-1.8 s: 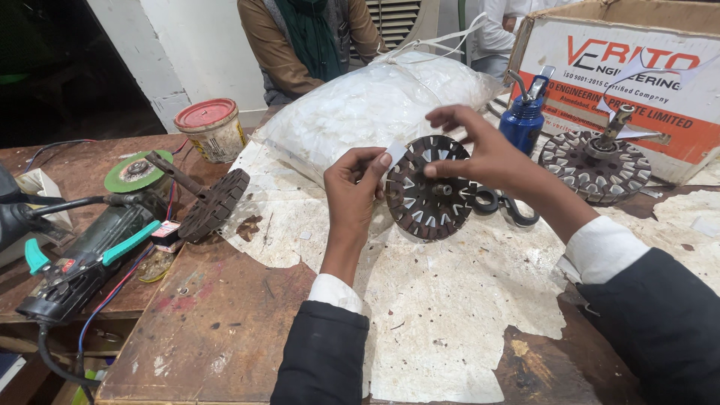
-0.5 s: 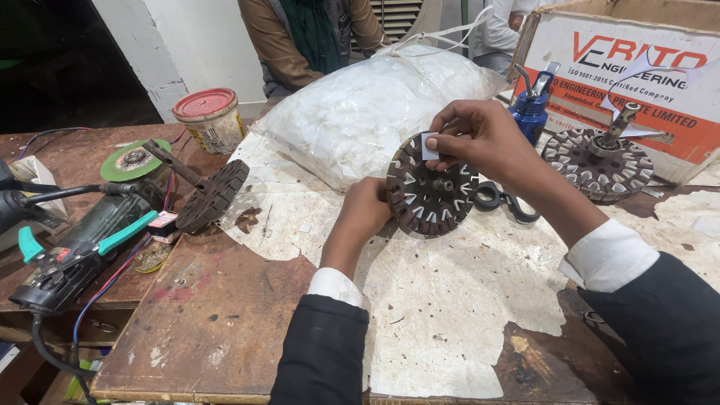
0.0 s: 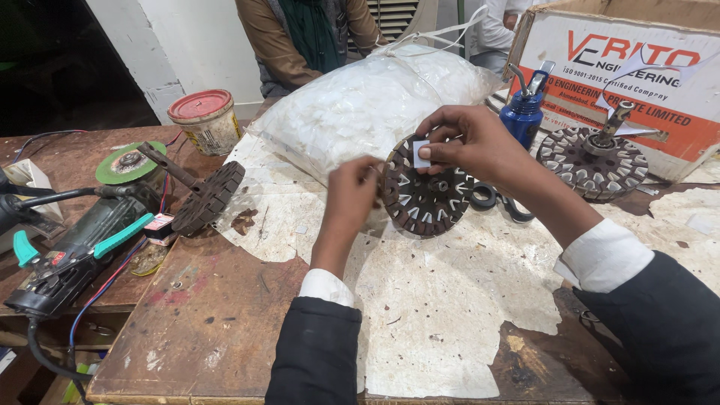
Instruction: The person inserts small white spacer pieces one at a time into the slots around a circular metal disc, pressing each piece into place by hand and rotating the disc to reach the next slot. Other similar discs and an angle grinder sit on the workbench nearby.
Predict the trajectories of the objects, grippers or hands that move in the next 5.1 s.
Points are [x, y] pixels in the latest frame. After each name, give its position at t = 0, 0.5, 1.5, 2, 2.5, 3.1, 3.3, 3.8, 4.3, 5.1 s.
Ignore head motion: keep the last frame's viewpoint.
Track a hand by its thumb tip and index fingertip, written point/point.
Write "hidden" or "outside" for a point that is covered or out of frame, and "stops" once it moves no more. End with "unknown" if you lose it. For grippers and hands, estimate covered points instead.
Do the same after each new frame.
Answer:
small white spacer piece: [422, 154] [404, 142] [402, 149] [401, 147] [397, 154] hidden hidden hidden hidden hidden
left hand: [380, 170]/[386, 168] [401, 153]/[400, 145] [397, 148]/[400, 143] [394, 146]/[394, 145] [397, 152]/[396, 154] [387, 149]/[406, 159] [390, 148]/[408, 161] [408, 158]/[417, 157] [396, 159]/[411, 152] [414, 164]/[401, 160]
right hand: [424, 148]/[418, 136] [415, 149]/[409, 131] [415, 150]/[410, 141] [408, 160]/[397, 129] [412, 170]/[398, 152] [422, 165]/[413, 151] [425, 168]/[414, 153] [425, 152]/[422, 145] [415, 162]/[418, 148] [418, 193]/[411, 128]

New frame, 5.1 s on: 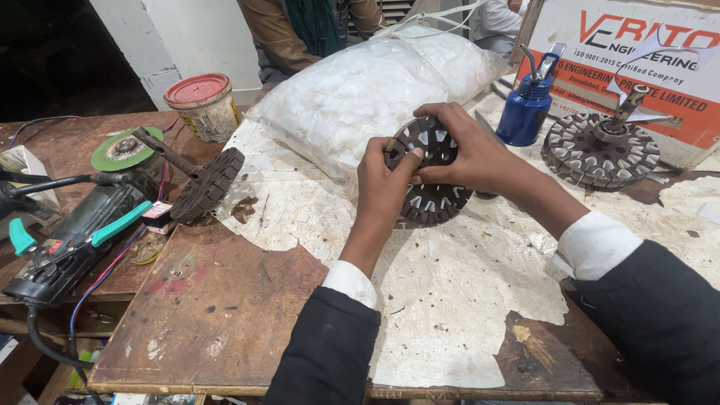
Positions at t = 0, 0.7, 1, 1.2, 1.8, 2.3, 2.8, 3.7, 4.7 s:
slotted metal disc with white inserts: [429, 172] [431, 171] [438, 165] [456, 160] [455, 160] [439, 168] stops
small white spacer piece: hidden hidden hidden [402, 207] [404, 210] [399, 142] [408, 128] [405, 132] [411, 135]
left hand: [418, 150]/[404, 146] [390, 131]/[404, 155] [389, 132]/[410, 151] [405, 170]/[410, 159] [406, 213]/[397, 204] [403, 140]/[394, 141] [397, 140]/[387, 115] [400, 130]/[401, 126] [404, 134]/[405, 126]
right hand: [422, 181]/[415, 113] [414, 184]/[415, 113] [427, 173]/[444, 117] [437, 161]/[461, 111] [436, 161]/[459, 110] [406, 141]/[399, 149] [418, 135]/[412, 112] [419, 135]/[411, 121] [419, 139]/[419, 129]

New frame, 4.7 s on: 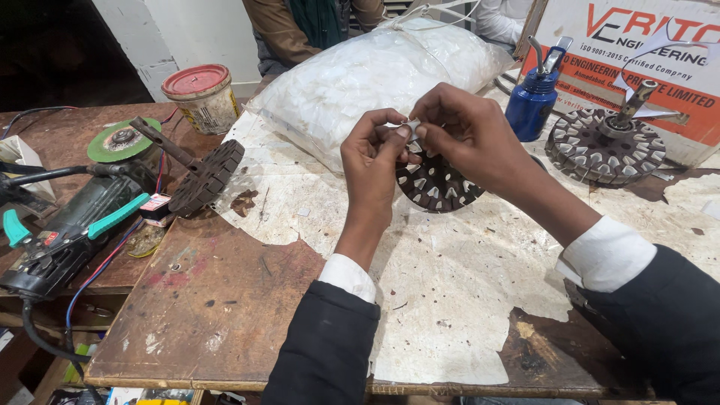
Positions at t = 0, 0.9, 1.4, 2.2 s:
small white spacer piece: [413, 129] [409, 136] [413, 147] [442, 121]
right hand: [422, 134]/[422, 123] [421, 137]/[418, 124] [417, 140]/[416, 132] [449, 116]/[447, 107]

